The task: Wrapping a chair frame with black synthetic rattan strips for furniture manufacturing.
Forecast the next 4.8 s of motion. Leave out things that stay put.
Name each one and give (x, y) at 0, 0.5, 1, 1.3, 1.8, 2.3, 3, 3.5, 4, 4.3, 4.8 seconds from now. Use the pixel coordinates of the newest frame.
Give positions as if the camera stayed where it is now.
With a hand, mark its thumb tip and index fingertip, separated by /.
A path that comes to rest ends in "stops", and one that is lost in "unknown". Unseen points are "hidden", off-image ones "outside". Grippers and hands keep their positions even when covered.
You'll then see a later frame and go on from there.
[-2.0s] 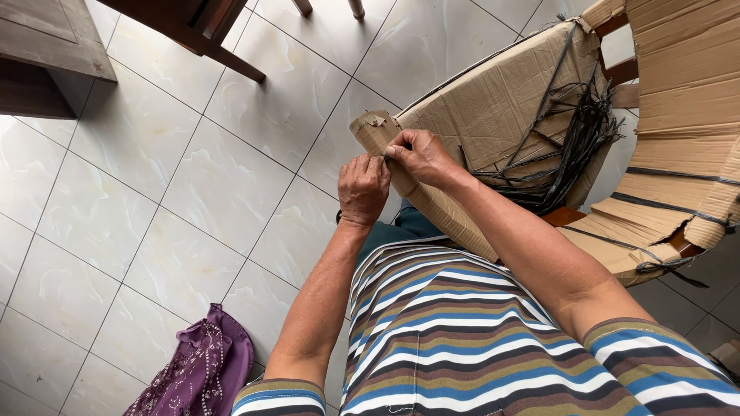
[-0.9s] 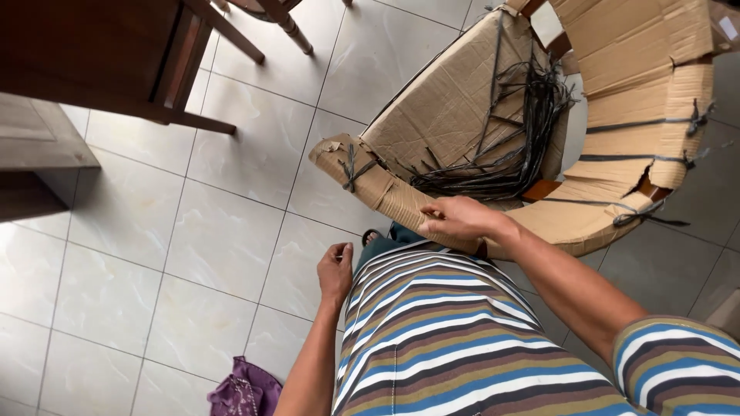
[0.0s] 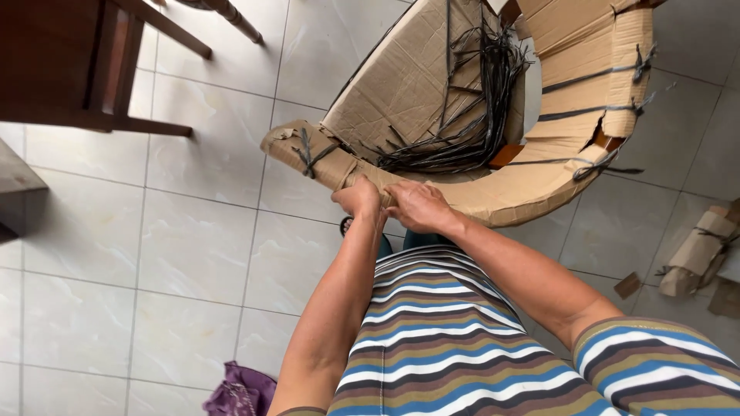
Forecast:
black rattan strip: hidden hidden (400, 159) (408, 145) (442, 115) (518, 65) (444, 169) (451, 194) (435, 146) (402, 166) (386, 172)
left hand: (364, 176)/(338, 195) (355, 184)/(336, 199) (359, 186)/(339, 205) (357, 181)/(339, 198) (353, 180)/(333, 194) (356, 175)/(324, 196) (414, 180)/(394, 161) (433, 202)/(429, 208) (376, 226)/(379, 228) (381, 222)/(381, 223) (384, 214)/(385, 215)
right hand: (386, 212)/(387, 194) (423, 161)/(417, 161) (394, 174)/(387, 165) (403, 149)/(396, 147) (446, 123)/(442, 116) (516, 60)/(501, 65) (459, 171)/(454, 176) (473, 184)/(471, 188) (438, 146)/(435, 144) (405, 165)/(404, 167) (393, 173)/(389, 180)

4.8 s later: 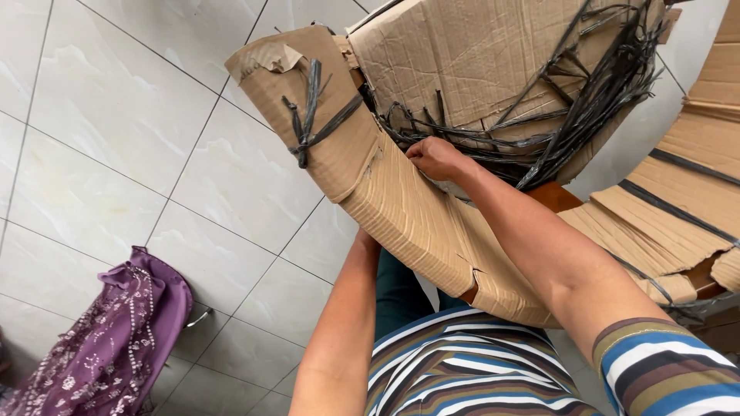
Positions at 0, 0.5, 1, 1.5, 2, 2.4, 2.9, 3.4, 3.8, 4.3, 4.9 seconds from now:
black rattan strip: (404, 156) (412, 159) (411, 163) (367, 256) (424, 275) (399, 268) (402, 259) (403, 254) (403, 231) (385, 231) (421, 225)
left hand: (377, 212)/(377, 209) (372, 199)/(373, 196) (376, 207)/(377, 202) (357, 293)/(365, 295) (441, 303)/(441, 304) (393, 265)/(396, 241) (403, 234)/(417, 231) (411, 236)/(417, 252) (391, 213)/(394, 226) (384, 214)/(385, 230) (386, 216)/(383, 225)
right hand: (412, 161)/(402, 164) (405, 169)/(400, 175) (412, 163)/(415, 167) (468, 182)/(469, 194) (417, 281)/(402, 278) (418, 271)/(405, 283) (419, 287)/(409, 272) (422, 286)/(416, 247) (442, 247)/(438, 239) (402, 256)/(407, 240) (398, 266)/(413, 266)

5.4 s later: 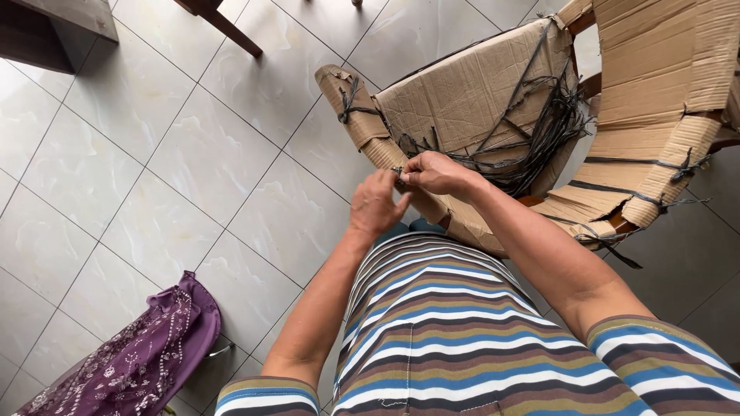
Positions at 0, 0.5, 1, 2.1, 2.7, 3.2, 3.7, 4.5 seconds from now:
black rattan strip: (399, 174) (403, 175) (397, 182) (414, 166) (396, 157) (391, 155) (388, 158) (397, 175)
left hand: (407, 196)/(396, 184) (401, 184)/(396, 188) (395, 194)/(398, 202) (409, 171)/(410, 168) (405, 171)/(404, 171) (391, 168)/(386, 156) (397, 178)/(387, 155) (390, 179)/(387, 160)
right hand: (403, 183)/(402, 188) (404, 178)/(406, 180) (402, 174)/(408, 176) (427, 163)/(429, 169) (403, 161)/(400, 167) (399, 167)/(402, 169) (401, 167)/(395, 167) (400, 177)/(399, 179)

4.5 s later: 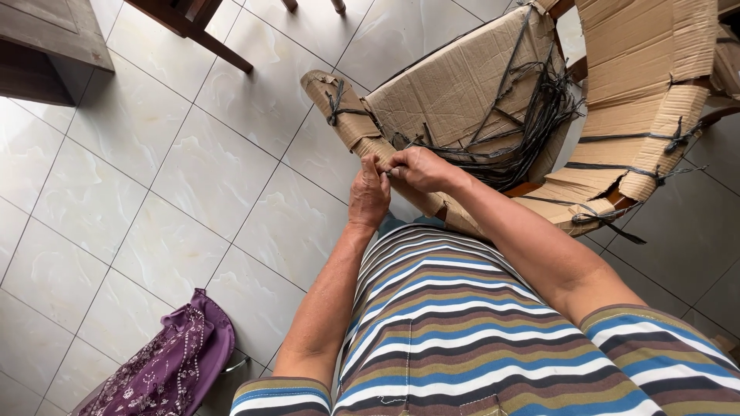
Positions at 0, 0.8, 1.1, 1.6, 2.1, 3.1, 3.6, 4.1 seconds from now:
left hand: (383, 177)/(377, 158) (387, 180)/(383, 183) (383, 187)/(380, 191) (352, 235)/(349, 241) (370, 273)/(366, 274) (354, 282)/(354, 282) (377, 318)/(379, 319) (383, 296)/(386, 299)
right hand: (392, 174)/(391, 176) (387, 173)/(391, 173) (394, 165)/(404, 165) (438, 157)/(441, 161) (512, 190)/(509, 192) (510, 186)/(504, 185) (499, 203)/(502, 199) (537, 232)/(531, 215)

